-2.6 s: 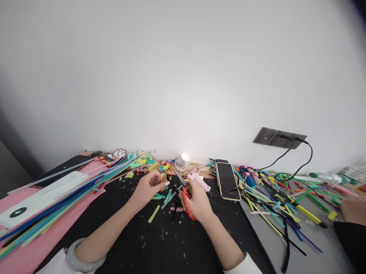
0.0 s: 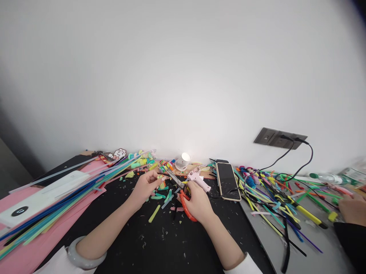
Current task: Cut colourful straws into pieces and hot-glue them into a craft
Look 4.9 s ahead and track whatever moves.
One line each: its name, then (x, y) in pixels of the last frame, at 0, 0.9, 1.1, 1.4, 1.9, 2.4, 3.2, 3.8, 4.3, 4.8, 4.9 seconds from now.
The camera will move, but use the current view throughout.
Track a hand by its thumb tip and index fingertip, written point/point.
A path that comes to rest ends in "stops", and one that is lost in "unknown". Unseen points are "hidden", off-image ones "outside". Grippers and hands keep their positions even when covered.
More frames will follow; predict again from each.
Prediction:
short multicoloured bundle of pieces: (161, 179) (159, 180) (160, 179) (161, 179) (158, 182) (158, 187) (156, 193) (155, 192) stops
left hand: (167, 179)/(157, 183) (164, 179)/(160, 184) (165, 178)/(164, 177) (165, 178)/(163, 174) (162, 181)/(163, 187) (164, 184)/(164, 190) (165, 186)/(163, 194) stops
right hand: (180, 194)/(186, 195) (178, 197)/(185, 194) (180, 194)/(186, 193) (180, 194)/(186, 193) (176, 200)/(184, 194) (177, 201)/(185, 194) (178, 202)/(189, 198) (182, 198)/(189, 200) (177, 202)/(186, 197) (176, 203)/(189, 201) (176, 204)/(189, 202)

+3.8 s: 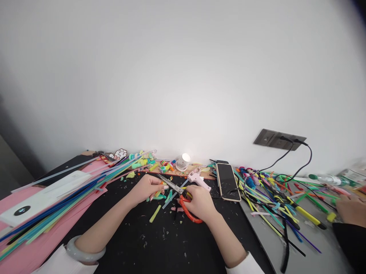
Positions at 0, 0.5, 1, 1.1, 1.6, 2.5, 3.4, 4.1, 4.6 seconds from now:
red and yellow handled scissors: (182, 193) (182, 194) (182, 195) (182, 195) (182, 194) (197, 193) (203, 198) (198, 197) (210, 204)
short multicoloured bundle of pieces: (156, 193) (155, 194) (155, 195) (155, 195) (156, 194) (159, 178) (159, 173) (163, 178) (175, 194)
left hand: (168, 186)/(162, 195) (167, 187)/(163, 195) (167, 189)/(164, 196) (167, 189)/(164, 196) (168, 188)/(162, 197) (161, 171)/(158, 174) (160, 171)/(155, 173) (167, 176)/(159, 178) (175, 192)/(171, 193)
right hand: (182, 198)/(189, 200) (178, 202)/(186, 197) (177, 204)/(189, 201) (177, 204)/(190, 202) (177, 201)/(189, 202) (203, 199)/(209, 197) (212, 207)/(212, 201) (202, 205)/(204, 199) (174, 196)/(175, 196)

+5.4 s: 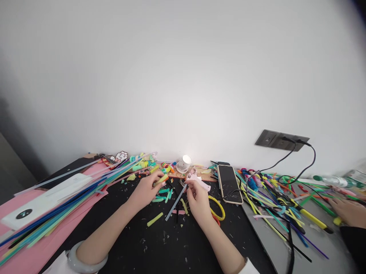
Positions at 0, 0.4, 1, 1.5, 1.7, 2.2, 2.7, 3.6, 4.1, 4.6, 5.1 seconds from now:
short multicoloured bundle of pieces: (162, 178) (162, 190) stops
long lilac pipe cleaner: hidden hidden (142, 167) (166, 182) (172, 184) (178, 178) (175, 183) (167, 180) (166, 178) (175, 180) (186, 193)
left hand: (165, 182)/(164, 179) (145, 168)/(145, 172) (140, 168)/(147, 168) (161, 183)/(169, 185) (164, 186)/(171, 190) (148, 171)/(150, 167) (156, 168)/(159, 170) (145, 165)/(148, 172) (146, 165)/(146, 171) (153, 167)/(154, 172) (165, 176)/(166, 182)
right hand: (190, 188)/(184, 184) (190, 188)/(184, 186) (188, 190)/(183, 186) (179, 193)/(178, 182) (190, 183)/(182, 184) (202, 178)/(194, 183) (200, 178)/(191, 184) (199, 180)/(199, 189) (200, 178)/(203, 189) (199, 179)/(198, 185) (182, 192)/(183, 195)

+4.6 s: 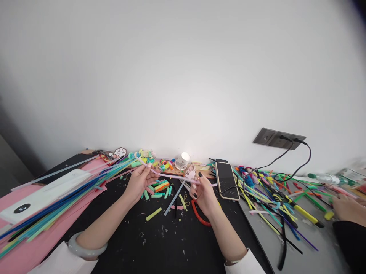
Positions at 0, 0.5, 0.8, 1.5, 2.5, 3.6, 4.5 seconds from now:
short multicoloured bundle of pieces: (161, 186) (161, 186) (161, 186) (161, 186) (152, 171) (149, 170) (163, 182)
long lilac pipe cleaner: (174, 177) (185, 189) (192, 187) (197, 184) (208, 180) (207, 179) (204, 179)
left hand: (152, 163)/(154, 169) (164, 172)/(165, 178) (167, 176)/(166, 182) (161, 169)/(159, 172) (161, 172)/(156, 161) (156, 170)/(154, 167) (167, 181)/(162, 185)
right hand: (198, 175)/(198, 181) (181, 188)/(183, 191) (182, 188)/(182, 188) (185, 182)/(186, 184) (197, 175)/(198, 178) (198, 175)/(199, 179) (202, 176)/(200, 178)

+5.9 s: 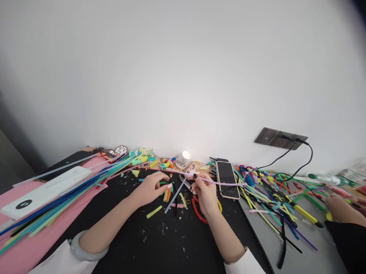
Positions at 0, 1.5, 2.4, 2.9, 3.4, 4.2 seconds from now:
short multicoloured bundle of pieces: (168, 194) (167, 194) (172, 182) (174, 184) (172, 191) (172, 197)
long lilac pipe cleaner: (208, 181) (217, 180) (225, 189) (225, 185) (223, 183) (226, 189)
left hand: (171, 184)/(169, 184) (172, 193)/(170, 188) (173, 185)/(174, 179) (173, 184)/(174, 181) (174, 190)/(173, 189) (176, 197)/(177, 190)
right hand: (195, 176)/(197, 177) (193, 175)/(190, 178) (186, 181)/(187, 185) (184, 182)/(186, 184) (181, 186)/(184, 189) (180, 188)/(183, 192)

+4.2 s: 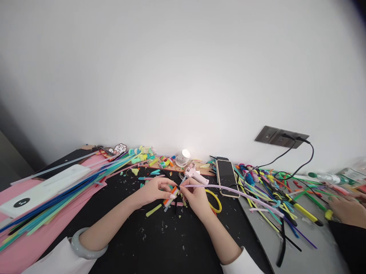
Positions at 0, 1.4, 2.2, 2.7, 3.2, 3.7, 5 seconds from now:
short multicoloured bundle of pieces: (171, 196) (172, 189) (171, 189) (168, 185) stops
long lilac pipe cleaner: (226, 188) (214, 219) (218, 192) (207, 191) (199, 185) (194, 189) (182, 196)
left hand: (175, 196)/(177, 188) (173, 181)/(171, 180) (174, 186)/(173, 186) (171, 176)/(168, 181) (174, 176)/(173, 181) (173, 177)/(171, 184) (177, 206)/(167, 210)
right hand: (179, 187)/(182, 190) (179, 188)/(174, 190) (180, 183)/(179, 191) (180, 184)/(178, 185) (181, 181)/(182, 185) (175, 185)/(178, 191) (178, 190)/(187, 198)

